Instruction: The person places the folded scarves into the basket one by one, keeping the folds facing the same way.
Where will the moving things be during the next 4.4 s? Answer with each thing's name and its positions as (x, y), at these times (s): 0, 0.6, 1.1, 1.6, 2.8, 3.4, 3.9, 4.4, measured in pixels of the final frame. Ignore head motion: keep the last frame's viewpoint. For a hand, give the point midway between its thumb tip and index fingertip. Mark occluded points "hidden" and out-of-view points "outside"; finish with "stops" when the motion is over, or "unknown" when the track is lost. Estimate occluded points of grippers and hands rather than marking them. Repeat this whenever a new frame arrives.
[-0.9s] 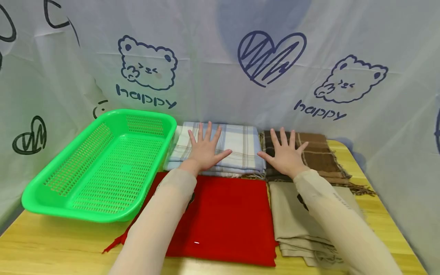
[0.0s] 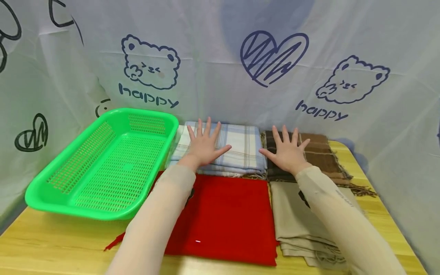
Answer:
blue and white plaid scarf: (224, 146) (224, 146) (220, 149) (220, 149) (247, 172) (251, 172) (251, 171) (253, 181)
left hand: (224, 135) (197, 135) (185, 152) (184, 147) (210, 172) (203, 156) (207, 152) (205, 175)
right hand: (263, 137) (255, 135) (254, 151) (245, 153) (285, 157) (288, 177) (278, 170) (280, 154)

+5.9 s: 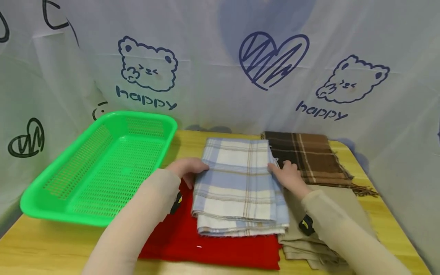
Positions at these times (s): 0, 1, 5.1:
blue and white plaid scarf: (239, 183) (239, 177) (127, 165)
left hand: (205, 171) (210, 160) (124, 143)
right hand: (270, 164) (258, 160) (153, 144)

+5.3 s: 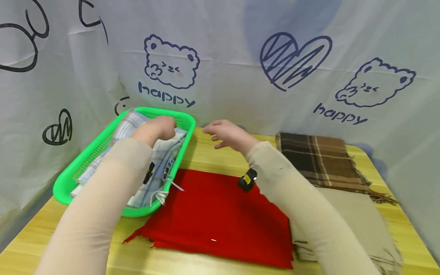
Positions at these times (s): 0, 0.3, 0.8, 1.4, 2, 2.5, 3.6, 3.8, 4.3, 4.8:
red scarf: (221, 214) (221, 214) (221, 214) (230, 215) (260, 196) (263, 192) (267, 182) (268, 189) (273, 184) (270, 185)
left hand: (173, 131) (211, 144) (205, 172) (199, 169) (208, 161) (208, 171) (219, 175) (220, 180) (217, 163) (215, 169)
right hand: (202, 133) (250, 144) (271, 176) (265, 196) (286, 175) (296, 178) (293, 158) (295, 165) (309, 178) (300, 159)

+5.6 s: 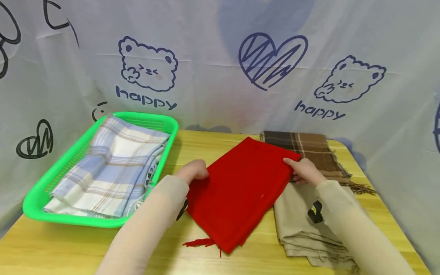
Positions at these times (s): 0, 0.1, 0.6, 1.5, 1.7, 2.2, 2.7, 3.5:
red scarf: (242, 190) (241, 191) (227, 192) (226, 192) (226, 191) (228, 186) (227, 170) hidden
left hand: (204, 173) (205, 173) (194, 191) (201, 171) (199, 171) (200, 157) (202, 141) unknown
right hand: (284, 162) (281, 165) (256, 142) (253, 173) (249, 175) (249, 158) (248, 142) unknown

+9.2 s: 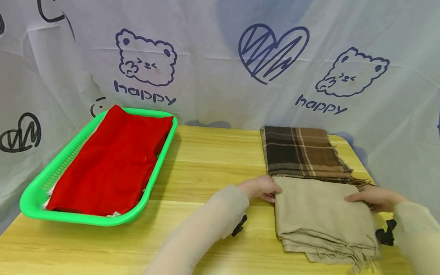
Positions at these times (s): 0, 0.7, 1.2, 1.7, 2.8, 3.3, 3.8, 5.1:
beige scarf: (323, 217) (290, 189) (269, 177) (268, 178) (261, 174) (247, 181) (234, 180) (232, 167)
left hand: (275, 189) (247, 165) (228, 166) (233, 170) (222, 160) (213, 179) (208, 169) (211, 156)
right hand: (339, 192) (306, 165) (295, 158) (290, 172) (293, 174) (270, 161) (257, 158) (249, 154)

